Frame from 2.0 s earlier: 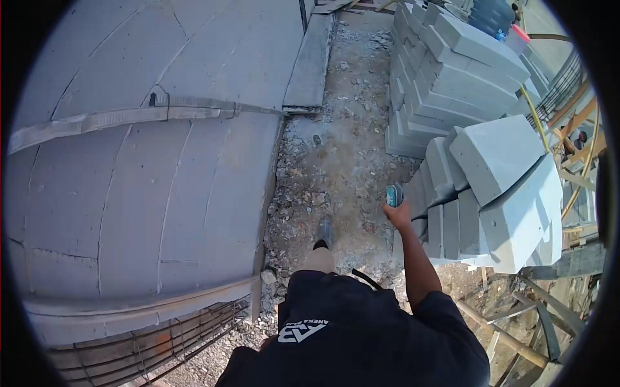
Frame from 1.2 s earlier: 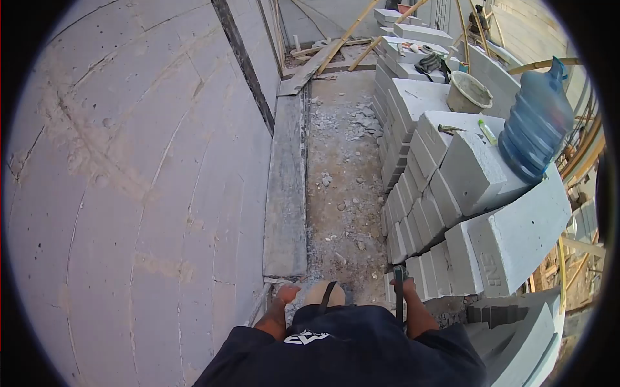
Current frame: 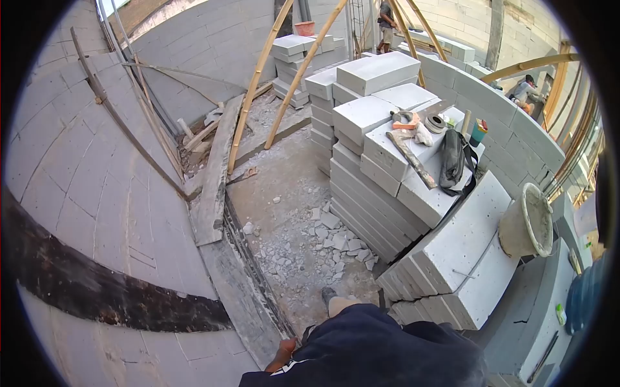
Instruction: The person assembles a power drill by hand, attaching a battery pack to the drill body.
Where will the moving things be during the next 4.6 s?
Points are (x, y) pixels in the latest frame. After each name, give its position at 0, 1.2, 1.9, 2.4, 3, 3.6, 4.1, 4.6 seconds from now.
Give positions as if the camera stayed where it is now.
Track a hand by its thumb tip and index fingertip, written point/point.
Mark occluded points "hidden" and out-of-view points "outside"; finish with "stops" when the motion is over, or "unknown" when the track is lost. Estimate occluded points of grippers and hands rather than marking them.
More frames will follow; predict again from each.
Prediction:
black and teal battery pack: hidden (277, 180) (239, 79) (240, 91) (248, 85) (257, 69) (253, 52) (281, 36)
left hand: (297, 340)/(294, 339) (208, 174)/(209, 177) (200, 160)/(199, 163) (205, 133)/(205, 136) (203, 112)/(202, 114) (225, 80)/(225, 83) (238, 68)/(237, 69) (265, 50)/(265, 53)
right hand: (391, 324)/(403, 324) (269, 181)/(280, 187) (236, 84)/(244, 76) (238, 94)/(245, 87) (243, 86)/(251, 86) (253, 69)/(258, 71) (252, 50)/(254, 54) (282, 35)/(281, 37)

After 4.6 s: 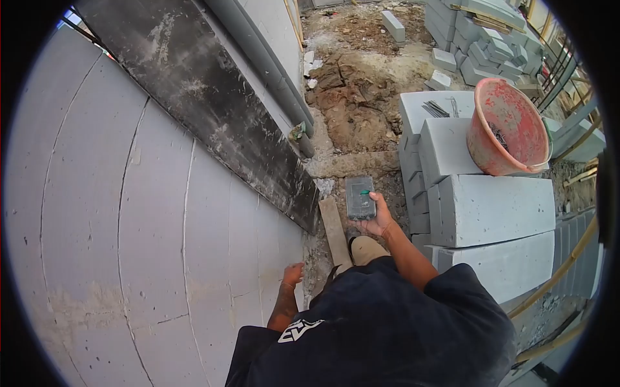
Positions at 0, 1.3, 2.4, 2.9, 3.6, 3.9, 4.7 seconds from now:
black and teal battery pack: (360, 197) (374, 11) outside outside outside outside outside
left hand: (299, 261)/(299, 263) (373, 4)/(374, 10) outside outside outside outside outside
right hand: (372, 195)/(353, 195) (380, 9)/(378, 16) outside outside outside outside outside

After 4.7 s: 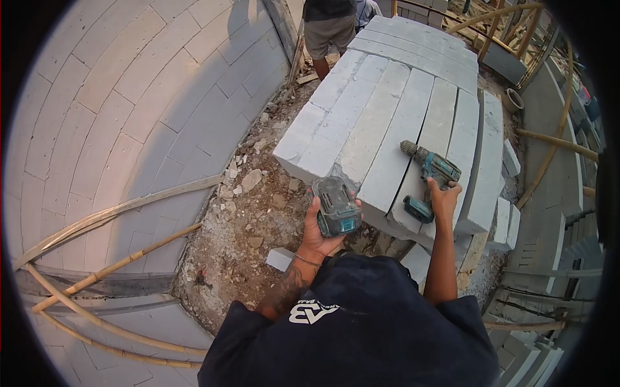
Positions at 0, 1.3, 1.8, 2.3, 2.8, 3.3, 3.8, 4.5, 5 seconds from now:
black and teal battery pack: (336, 206) (344, 180) (339, 187) (347, 193) (371, 199) (386, 205) (371, 191) (375, 186) (372, 186)
teal cordless drill body: (433, 175) (426, 188) (434, 185) (426, 187) (425, 186) (441, 194) (447, 203) (443, 201) (443, 197)
left hand: (314, 196)/(342, 186) (330, 169)/(335, 162) (327, 169)/(340, 166) (337, 170)/(328, 165) (377, 178)/(360, 177) (380, 180)/(377, 185) (360, 164)/(373, 175) (377, 176)/(358, 169) (372, 178)/(355, 168)
right hand: (430, 178)/(452, 182) (400, 208)/(413, 196) (421, 194)/(420, 192) (416, 192)/(413, 194) (419, 190)/(415, 194) (435, 193)/(431, 197) (437, 207)/(435, 206) (434, 205)/(431, 207) (430, 204)/(430, 204)

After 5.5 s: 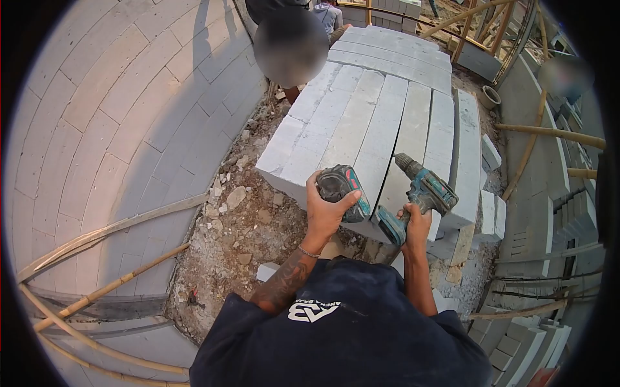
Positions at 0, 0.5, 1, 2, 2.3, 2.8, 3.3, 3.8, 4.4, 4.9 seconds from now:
black and teal battery pack: (343, 192) (345, 207) (363, 214) (355, 217) (352, 215) (347, 216) (342, 216) (349, 238) (346, 247) (349, 244)
teal cordless drill body: (421, 195) (416, 187) (417, 183) (417, 183) (417, 183) (419, 188) (420, 184) (416, 174) (418, 178) (411, 185)
left hand: (359, 193)/(328, 172) (337, 190)/(337, 189) (348, 188)/(359, 189) (339, 192)/(366, 196) (334, 195)/(358, 194) (343, 211)/(350, 201) (325, 205)/(344, 196) (343, 234)/(355, 214) (338, 238)/(356, 219) (355, 249)/(357, 224)
right hand: (411, 202)/(414, 202) (412, 195)/(417, 198) (361, 245)/(365, 202) (361, 235)/(364, 208) (362, 239)/(369, 207) (411, 201)/(427, 202) (412, 189)/(408, 193) (407, 198)/(404, 184) (403, 208)/(400, 196) (403, 204)/(395, 202)

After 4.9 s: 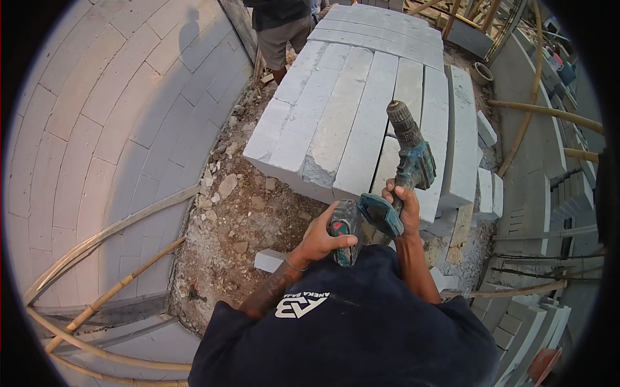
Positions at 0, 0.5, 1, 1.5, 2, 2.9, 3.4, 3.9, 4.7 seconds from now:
black and teal battery pack: (345, 232) (324, 203) (337, 196) (349, 184) (343, 202) (352, 195) (370, 198) (375, 200) (360, 210)
teal cordless drill body: (409, 166) (415, 168) (432, 170) (444, 183) (443, 190) (444, 206) (475, 217) (476, 223) (451, 211)
left hand: (352, 238)/(353, 210) (306, 192)/(329, 182) (315, 180)/(342, 179) (323, 191)/(343, 169) (328, 202)/(342, 184) (332, 193)/(350, 175) (357, 195)/(371, 179) (366, 197)/(378, 183) (354, 215)/(352, 185)
right hand: (400, 187)/(392, 185) (402, 188)/(401, 183) (410, 190)/(413, 179) (431, 196)/(420, 184) (432, 205)/(418, 188) (430, 221)/(424, 199) (452, 231)/(455, 195) (457, 233)/(460, 199) (447, 215)/(439, 191)

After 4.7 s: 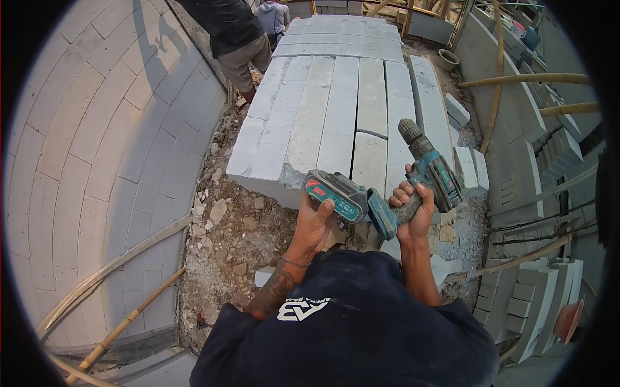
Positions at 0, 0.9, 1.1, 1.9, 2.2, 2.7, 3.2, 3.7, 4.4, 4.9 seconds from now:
black and teal battery pack: (335, 196) (343, 216) (347, 216) (333, 218) (330, 227) (333, 238) (334, 228) (362, 238) (337, 220) (311, 210)
teal cordless drill body: (423, 181) (417, 186) (418, 187) (418, 174) (418, 175) (410, 176) (414, 179) (430, 179) (401, 156) (375, 150)
left hand: (329, 200)/(325, 177) (336, 217)/(332, 192) (338, 213)/(343, 195) (303, 199)/(346, 200) (323, 207)/(346, 209) (296, 206)/(351, 213) (312, 203)/(354, 206) (354, 218)/(364, 211) (313, 201)/(337, 198) (297, 192)/(306, 191)
right hand: (421, 186)/(409, 167) (418, 188)/(405, 175) (420, 188)/(407, 175) (418, 180)/(404, 162) (417, 179)/(405, 159) (410, 180)/(397, 162) (411, 181)/(399, 164) (429, 184)/(420, 168) (401, 155)/(390, 149) (375, 160)/(377, 169)

